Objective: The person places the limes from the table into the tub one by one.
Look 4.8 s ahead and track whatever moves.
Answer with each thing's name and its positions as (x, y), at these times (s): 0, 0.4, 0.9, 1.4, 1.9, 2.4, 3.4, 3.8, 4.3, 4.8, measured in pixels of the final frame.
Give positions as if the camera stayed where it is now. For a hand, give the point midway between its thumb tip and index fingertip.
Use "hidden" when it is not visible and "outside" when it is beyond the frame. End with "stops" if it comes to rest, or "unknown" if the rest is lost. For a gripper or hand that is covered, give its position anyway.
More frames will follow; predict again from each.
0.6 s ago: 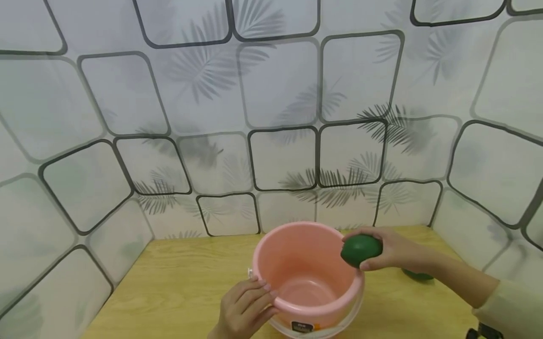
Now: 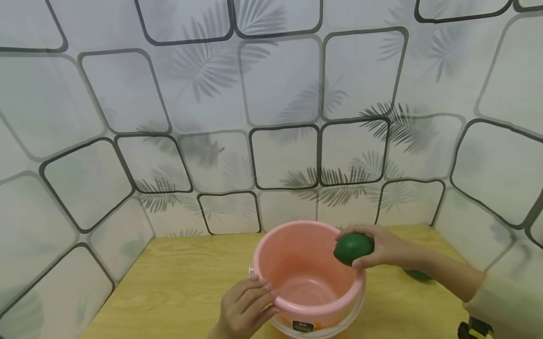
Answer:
green lime: (354, 249) (349, 249) (342, 248) (334, 248) (325, 250) (317, 252) (293, 288) stops
right hand: (344, 250) (339, 251) (332, 251) (325, 251) (317, 251) (310, 254) (308, 245) (311, 244) (318, 241) (327, 239)

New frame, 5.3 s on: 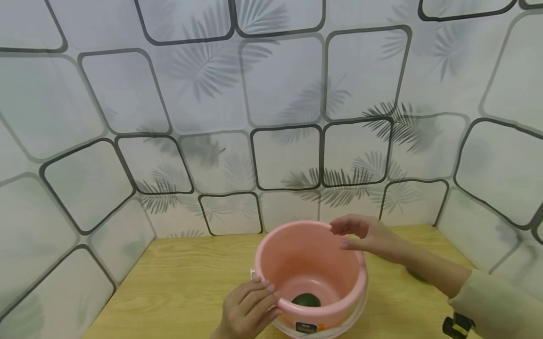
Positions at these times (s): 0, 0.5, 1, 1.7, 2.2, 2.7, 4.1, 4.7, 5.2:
right hand: (335, 235) (343, 232) (347, 231) (358, 231) (365, 229) (372, 231) (385, 234) (395, 238) (401, 240)

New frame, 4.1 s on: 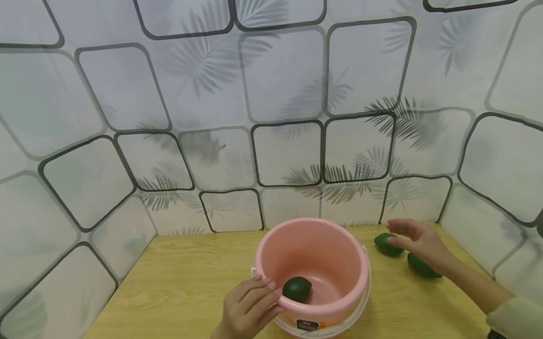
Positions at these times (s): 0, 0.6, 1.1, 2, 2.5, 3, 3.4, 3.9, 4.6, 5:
right hand: (387, 232) (397, 235) (404, 238) (414, 244) (415, 248) (413, 251) (412, 254) stops

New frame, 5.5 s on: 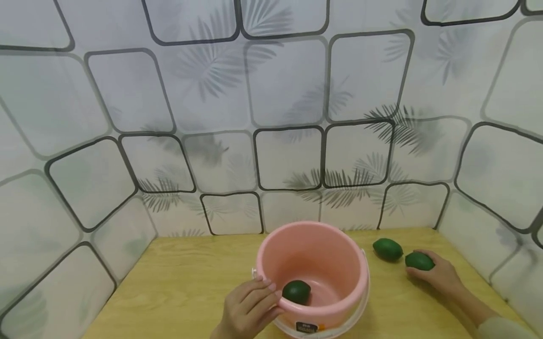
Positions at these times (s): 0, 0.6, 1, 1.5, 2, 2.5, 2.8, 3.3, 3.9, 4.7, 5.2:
green lime: (419, 262) (418, 257) (416, 254) (416, 251) (416, 248) (417, 248) (418, 247) (419, 243) (413, 243) (413, 237) (412, 236)
right hand: (411, 259) (409, 255) (407, 253) (406, 249) (406, 248) (406, 248) (406, 246) (406, 241) (400, 242) (398, 238) (396, 238)

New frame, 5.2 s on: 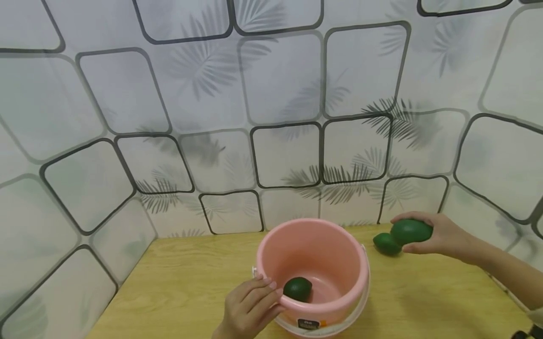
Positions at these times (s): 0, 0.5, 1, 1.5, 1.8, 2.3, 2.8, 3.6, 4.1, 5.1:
green lime: (411, 232) (402, 231) (386, 230) (376, 226) (366, 224) (349, 223) (329, 227) (312, 249) (293, 283) (293, 283)
right hand: (396, 233) (387, 233) (373, 232) (363, 228) (353, 226) (336, 228) (319, 232) (307, 233) (309, 232) (313, 230)

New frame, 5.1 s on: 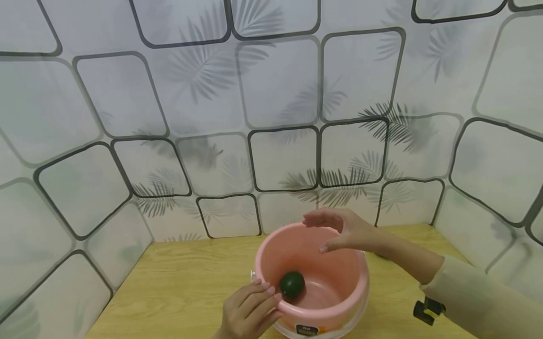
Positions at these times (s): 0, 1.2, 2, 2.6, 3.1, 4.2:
right hand: (311, 233) (322, 234) (332, 230) (339, 228) (345, 224) (351, 220)

